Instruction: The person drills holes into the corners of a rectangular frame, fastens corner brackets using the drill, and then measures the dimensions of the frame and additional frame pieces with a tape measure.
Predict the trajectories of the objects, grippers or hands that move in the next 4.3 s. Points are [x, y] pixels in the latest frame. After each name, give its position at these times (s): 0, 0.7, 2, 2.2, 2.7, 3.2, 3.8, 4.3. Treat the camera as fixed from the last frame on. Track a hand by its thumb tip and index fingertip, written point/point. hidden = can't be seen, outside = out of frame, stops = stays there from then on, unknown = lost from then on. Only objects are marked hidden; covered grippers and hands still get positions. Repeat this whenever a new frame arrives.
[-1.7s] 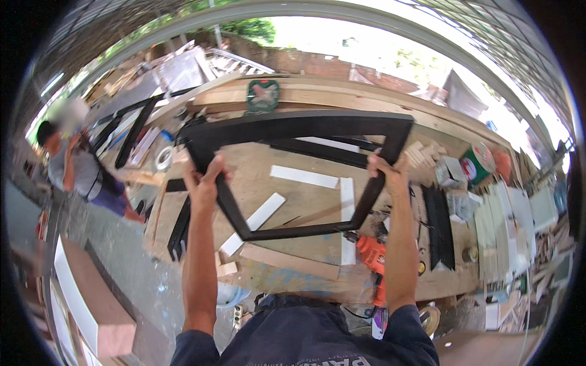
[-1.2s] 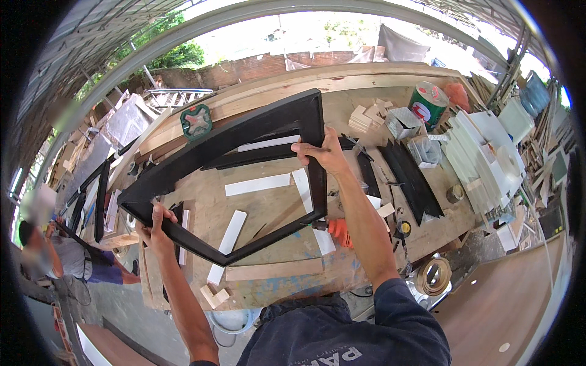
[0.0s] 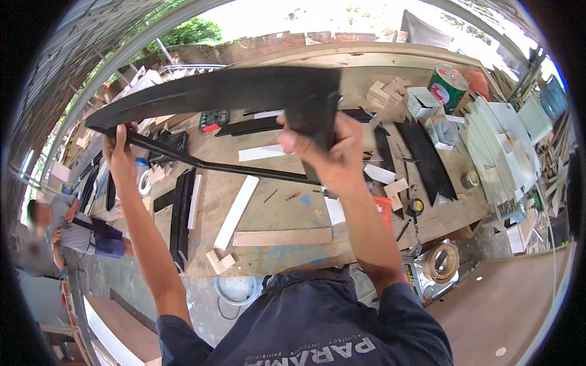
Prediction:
black rectangular frame: [229, 133] [187, 182] [185, 191] [190, 191] [188, 189] [184, 194] [174, 197] [175, 193]
left hand: [119, 128]/[122, 122] [129, 143]/[128, 124] [124, 117]/[132, 119] [128, 114]/[132, 117] [125, 118]/[129, 120] [120, 132]/[124, 130] [274, 225]/[254, 218] [270, 213]/[254, 214]
right hand: [280, 139]/[290, 119] [227, 235]/[233, 225] [229, 236]/[224, 231] [219, 237]/[236, 220] [217, 250]/[227, 235] [213, 244]/[216, 237] [221, 257]/[208, 253] [218, 243]/[197, 228]

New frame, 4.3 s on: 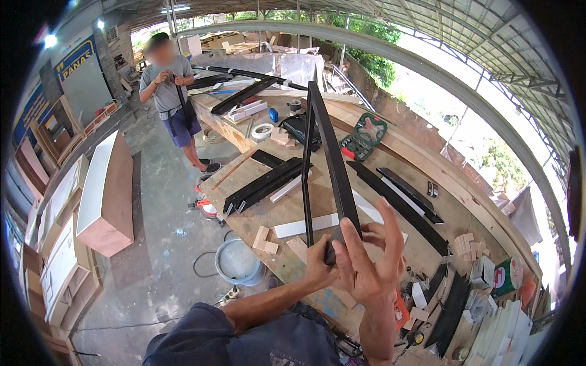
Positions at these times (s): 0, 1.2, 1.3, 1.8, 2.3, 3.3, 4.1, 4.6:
black rectangular frame: [324, 178] [319, 189] [312, 186] [326, 179] [353, 192] [362, 206] [359, 227] [366, 243]
left hand: [351, 254]/[339, 244] [324, 266]/[334, 239] [311, 260]/[326, 241] [308, 243]/[314, 238] [295, 164]/[290, 149] [318, 163]/[317, 163] [360, 220]/[381, 194] [351, 217]/[373, 195]
right hand: [343, 245]/[350, 225] [384, 309]/[393, 284] [346, 283]/[369, 250] [317, 243]/[323, 237] [380, 247]/[379, 238] [418, 281]/[407, 276] [333, 307]/[328, 307] [410, 352]/[417, 349]

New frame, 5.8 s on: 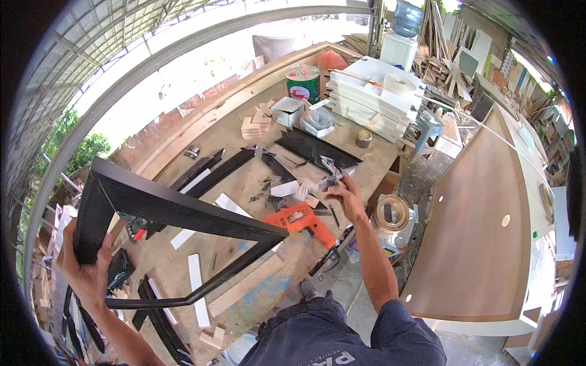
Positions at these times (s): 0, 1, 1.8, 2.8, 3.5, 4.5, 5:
black rectangular frame: [165, 242] [165, 299] [192, 280] [217, 294] stops
black and yellow tape measure: [331, 183] [261, 235] [299, 325] [296, 318] [311, 314] [329, 332] [327, 330]
crumpled plastic film strip: [307, 190] [248, 218] stops
left hand: [102, 235]/[78, 219] [132, 299]/[109, 282] [150, 226]/[138, 211] [197, 245]/[185, 234] [273, 292]/[271, 287] [205, 216]/[204, 216] [198, 211]/[196, 210]
right hand: [330, 187]/[328, 179] [256, 227]/[266, 222] [306, 306]/[292, 308] [296, 306]/[287, 312] [301, 318]/[311, 304] [321, 336]/[326, 322] [320, 334]/[324, 322]

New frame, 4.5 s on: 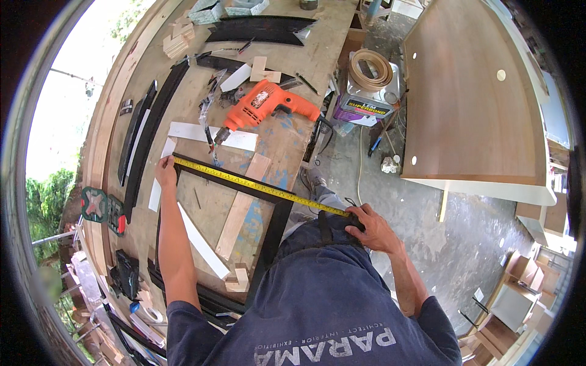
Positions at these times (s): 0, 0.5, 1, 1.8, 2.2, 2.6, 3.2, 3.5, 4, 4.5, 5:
black rectangular frame: [220, 233] [220, 233] [220, 233] [220, 233] [220, 233] [220, 233] [220, 233] [213, 224] [182, 192] [190, 223] [239, 266]
black and yellow tape measure: [354, 221] [353, 221] [302, 209] [286, 176] [286, 186] [265, 174] [265, 140] stops
left hand: [171, 156]/[171, 156] [160, 155]/[159, 156] [160, 281]/[163, 279] [246, 309]/[248, 310] [226, 308]/[230, 308] [218, 238]/[213, 238] [220, 289]/[216, 299] [203, 283]/[201, 293] [203, 242]/[194, 239] [169, 306]/[173, 294] [226, 329]/[222, 325]
right hand: [348, 229]/[348, 210] [348, 227]/[346, 211] [324, 203]/[311, 191] [301, 178]/[283, 176] [298, 190]/[279, 187] [273, 178]/[257, 157] [246, 178]/[245, 163] [231, 187]/[231, 166] [192, 206]/[192, 185] [279, 184]/[279, 172] [341, 209]/[336, 195]

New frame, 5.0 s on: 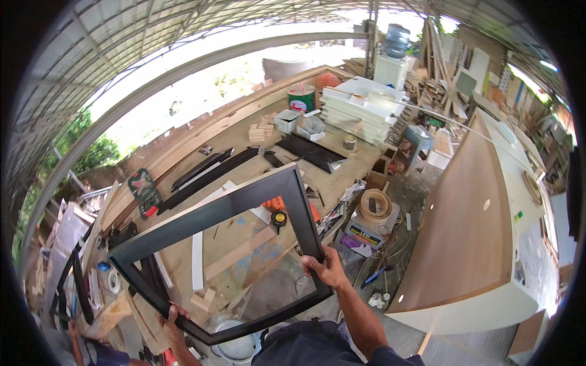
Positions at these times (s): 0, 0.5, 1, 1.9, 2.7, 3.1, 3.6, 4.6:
black rectangular frame: [224, 256] [209, 317] outside outside outside outside outside [375, 351]
crumpled plastic film strip: hidden [249, 237] [201, 319] hidden hidden hidden hidden hidden
left hand: [173, 305]/[172, 304] [182, 363]/outside outside outside outside outside outside outside
right hand: [302, 257]/[303, 253] [266, 304]/[267, 297] [248, 312]/[248, 317] [324, 289]/[327, 281] [234, 320]/[229, 315] outside/[212, 364] outside [384, 355]/[387, 348]

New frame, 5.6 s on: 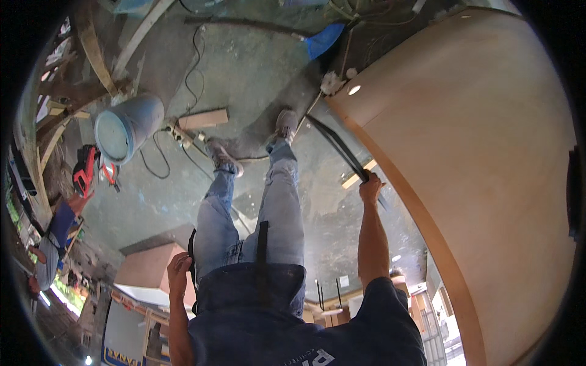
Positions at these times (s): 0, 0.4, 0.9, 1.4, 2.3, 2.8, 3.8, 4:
left hand: [188, 259]/[187, 253] [189, 266]/[187, 260] [185, 253]/[183, 248] outside unknown
right hand: [366, 180]/[364, 169] [370, 178]/[369, 167] [356, 195]/[366, 190] [322, 194]/[322, 193] [234, 54]/[237, 46] unknown

